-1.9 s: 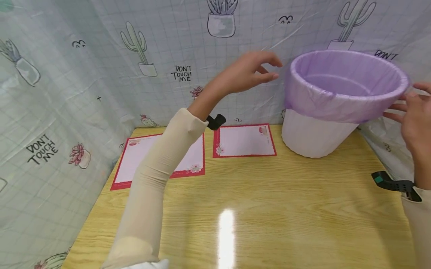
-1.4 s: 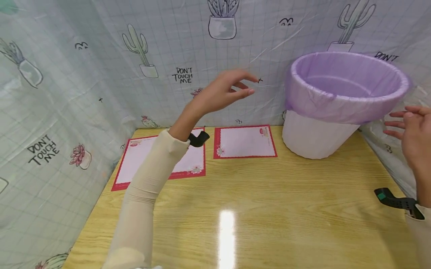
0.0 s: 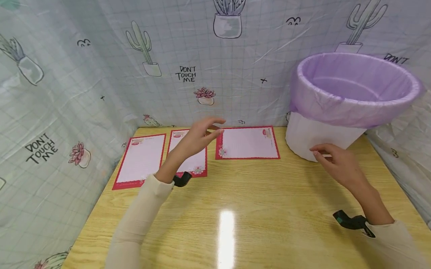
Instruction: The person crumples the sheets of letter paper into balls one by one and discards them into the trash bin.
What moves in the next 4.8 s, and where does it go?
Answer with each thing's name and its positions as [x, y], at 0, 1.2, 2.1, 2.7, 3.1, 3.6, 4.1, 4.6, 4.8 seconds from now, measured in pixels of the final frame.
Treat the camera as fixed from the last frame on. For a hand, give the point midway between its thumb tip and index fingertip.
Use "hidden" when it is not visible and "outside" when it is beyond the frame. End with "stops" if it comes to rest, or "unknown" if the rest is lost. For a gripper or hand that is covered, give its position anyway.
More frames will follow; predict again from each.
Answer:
left hand: [223, 126] [216, 132] [221, 135] [222, 136] [224, 135] [223, 134] [223, 127] [227, 133] [229, 132]
right hand: [312, 152] [268, 140] [268, 140] [265, 141] [265, 139] [266, 132] [262, 134] [259, 134] [257, 133]

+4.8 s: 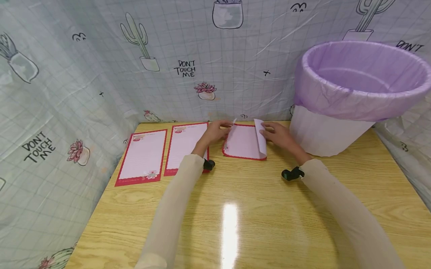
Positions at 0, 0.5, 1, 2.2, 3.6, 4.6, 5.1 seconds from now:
red-bordered letter paper: [244, 140] [251, 141] [253, 137] [253, 129] [253, 126] [252, 124] [254, 118]
left hand: [231, 127] [228, 126] [238, 120] [246, 113] [235, 114] [235, 118] [241, 122]
right hand: [260, 128] [267, 125] [261, 118] [251, 118] [266, 111] [264, 117] [267, 117]

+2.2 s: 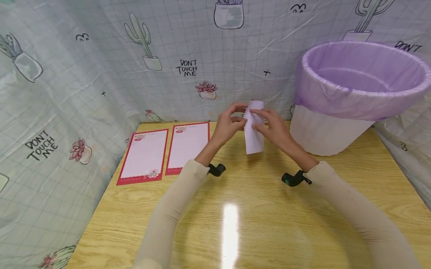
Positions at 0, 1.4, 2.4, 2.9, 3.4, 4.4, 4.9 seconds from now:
red-bordered letter paper: [254, 129] [254, 125] [253, 123] [254, 118] [257, 123] [264, 142] [262, 140]
left hand: [246, 113] [236, 114] [235, 117] [241, 122] [244, 128] [260, 141] [261, 140]
right hand: [252, 118] [267, 110] [265, 116] [267, 116] [268, 119] [269, 126] [265, 126]

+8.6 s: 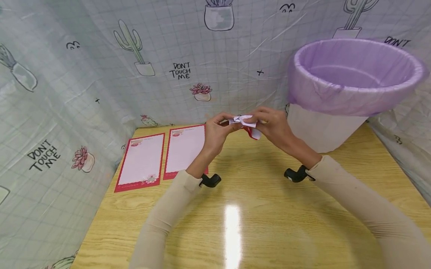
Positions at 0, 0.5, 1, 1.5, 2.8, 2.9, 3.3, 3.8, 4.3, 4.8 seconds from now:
red-bordered letter paper: [246, 125] [250, 119] [245, 120] [241, 122] [248, 127] [247, 134] [248, 133] [250, 125] stops
left hand: [239, 121] [249, 122] [244, 118] [238, 121] [239, 115] [240, 121] [248, 127] stops
right hand: [247, 121] [249, 114] [248, 122] [247, 125] [252, 128] [251, 133] [249, 130] [251, 124] [252, 127] [255, 126]

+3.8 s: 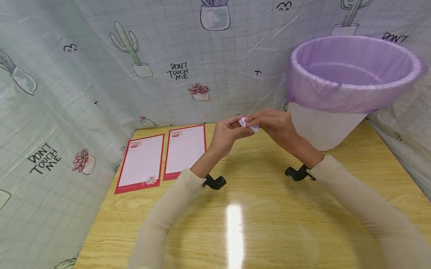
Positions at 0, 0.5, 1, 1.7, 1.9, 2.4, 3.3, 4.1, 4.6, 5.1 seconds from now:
left hand: [248, 123] [245, 123] [247, 124] [245, 118] [245, 118] [237, 124] [240, 126] [243, 120] [248, 119] [245, 122]

